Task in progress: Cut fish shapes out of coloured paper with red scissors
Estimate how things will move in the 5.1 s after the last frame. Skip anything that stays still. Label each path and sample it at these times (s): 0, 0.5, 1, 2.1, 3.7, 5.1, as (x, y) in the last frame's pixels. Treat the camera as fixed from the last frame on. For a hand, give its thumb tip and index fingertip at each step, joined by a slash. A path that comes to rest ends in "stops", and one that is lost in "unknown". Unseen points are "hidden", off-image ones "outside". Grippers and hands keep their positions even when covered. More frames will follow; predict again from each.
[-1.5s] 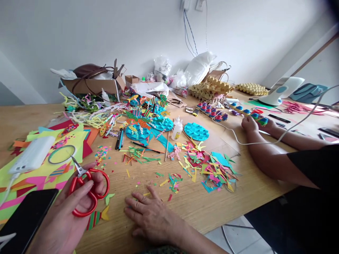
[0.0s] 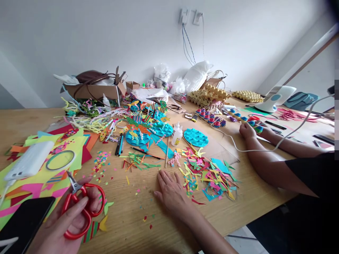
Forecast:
red-handled scissors: (82, 203) (85, 200) hidden (64, 203) (106, 201) (157, 217)
bunch of small multicoloured paper scraps: (186, 187) (193, 187) stops
right hand: (154, 192)/(157, 175) (127, 223)/(129, 195) (154, 209)/(155, 187) (141, 209)/(141, 185) (219, 177)/(212, 176) (213, 154)/(212, 158)

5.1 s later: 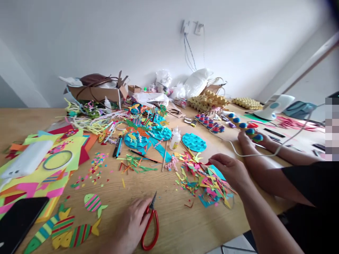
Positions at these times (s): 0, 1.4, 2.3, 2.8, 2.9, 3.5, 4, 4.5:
red-handled scissors: (151, 222) (161, 225) (187, 230) (178, 220) (178, 220) (178, 219) (178, 199) (178, 206)
red paper piece: (208, 164) (134, 188) (145, 185) (160, 190) (161, 190) (163, 192) (163, 195) (159, 192)
left hand: (146, 213)/(155, 202) (138, 189)/(134, 197) (147, 190)/(145, 200) (158, 195)/(155, 206) (158, 196)/(155, 207) (161, 199)/(158, 207) (161, 202)/(162, 208) (154, 197)/(154, 203)
right hand: (210, 160)/(209, 164) (161, 234)/(159, 236) (179, 224)/(185, 232) (170, 215)/(178, 222) (170, 215)/(177, 223) (170, 212)/(177, 224) (168, 202)/(173, 200) (169, 200)/(177, 206)

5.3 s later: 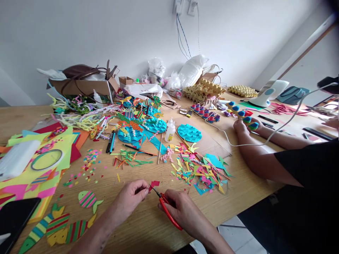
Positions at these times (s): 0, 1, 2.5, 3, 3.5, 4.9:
red-handled scissors: (166, 207) (154, 188) (175, 202) (180, 198) (191, 174) (169, 215)
red paper piece: (154, 184) (146, 186) (160, 173) (166, 170) (173, 176) (151, 191)
left hand: (149, 192)/(149, 197) (144, 179)/(144, 173) (163, 177)/(162, 180) (172, 174)/(170, 177) (176, 186)/(176, 187) (152, 197)/(148, 206)
right hand: (161, 203)/(169, 210) (142, 187)/(150, 184) (167, 194)/(172, 203) (171, 189)/(177, 201) (179, 175)/(185, 171) (159, 210)/(168, 217)

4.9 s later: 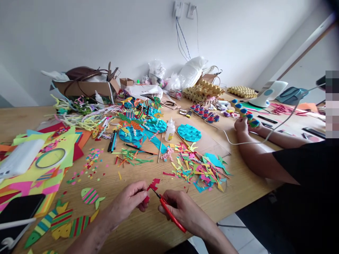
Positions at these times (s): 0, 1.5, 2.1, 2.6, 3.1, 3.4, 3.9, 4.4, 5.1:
red-handled scissors: (168, 210) (163, 199) (157, 203) (156, 201) (156, 203) (157, 204) (157, 206) stops
red paper piece: (151, 188) (143, 184) (143, 175) (144, 175) (144, 177) (144, 178) (143, 180) stops
left hand: (152, 193)/(148, 202) (144, 185)/(141, 193) (144, 176)/(146, 180) (145, 177)/(146, 181) (145, 178)/(146, 182) (144, 179)/(145, 184) (144, 179)/(143, 184) (143, 179)/(142, 183) (145, 183)/(144, 190)
right hand: (159, 206)/(167, 212) (154, 190)/(159, 199) (149, 195)/(152, 204) (147, 192)/(152, 201) (146, 194)/(152, 203) (145, 195)/(152, 204) (145, 198)/(153, 209) stops

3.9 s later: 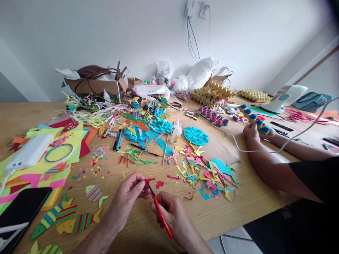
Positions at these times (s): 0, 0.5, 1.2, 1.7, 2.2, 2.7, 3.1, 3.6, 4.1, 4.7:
red-handled scissors: (160, 211) (160, 212) (160, 212) (161, 212) (161, 214) (163, 209) (155, 210) stops
red paper piece: (148, 182) (147, 183) (147, 184) (148, 186) (146, 188) (141, 187) stops
left hand: (149, 182)/(147, 186) (148, 181)/(147, 186) (149, 186)/(148, 193) (149, 189)/(148, 195) (146, 188)/(146, 193) (143, 186)/(141, 193) (141, 184)/(143, 187) stops
right hand: (149, 201)/(157, 214) (148, 201)/(157, 215) (149, 203)/(155, 214) (150, 204)/(158, 215) (151, 206)/(159, 217) (151, 203)/(157, 212) (146, 204)/(152, 209) (144, 201)/(151, 208) (143, 201)/(152, 210) (144, 203)/(154, 212)

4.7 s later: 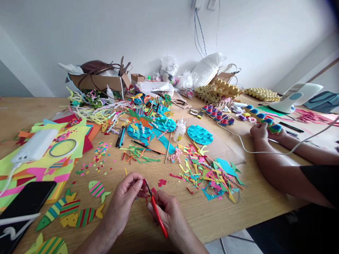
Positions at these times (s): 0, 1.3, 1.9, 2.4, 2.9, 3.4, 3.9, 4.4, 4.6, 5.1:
red-handled scissors: (156, 209) (157, 211) (158, 213) (157, 215) (156, 215) (154, 213) (153, 219) (173, 209) (176, 208) (176, 205)
red paper piece: (144, 183) (145, 185) (143, 186) (140, 187) (105, 165) hidden hidden hidden hidden hidden
left hand: (144, 180)/(146, 186) (146, 187)/(146, 194) (144, 186)/(144, 191) (141, 186)/(139, 190) (106, 166)/(105, 170) (95, 164)/(95, 165) (92, 163)/(89, 168) (139, 189)/(146, 188) (152, 192)/(157, 193) (154, 190)/(158, 190)
right hand: (147, 201)/(156, 211) (148, 205)/(156, 213) (148, 206)/(159, 214) (148, 209)/(158, 216) (152, 215)/(156, 220) (154, 218)/(157, 219) (153, 226)/(156, 227) (171, 207)/(172, 211) (170, 205)/(176, 209) (170, 201)/(175, 206)

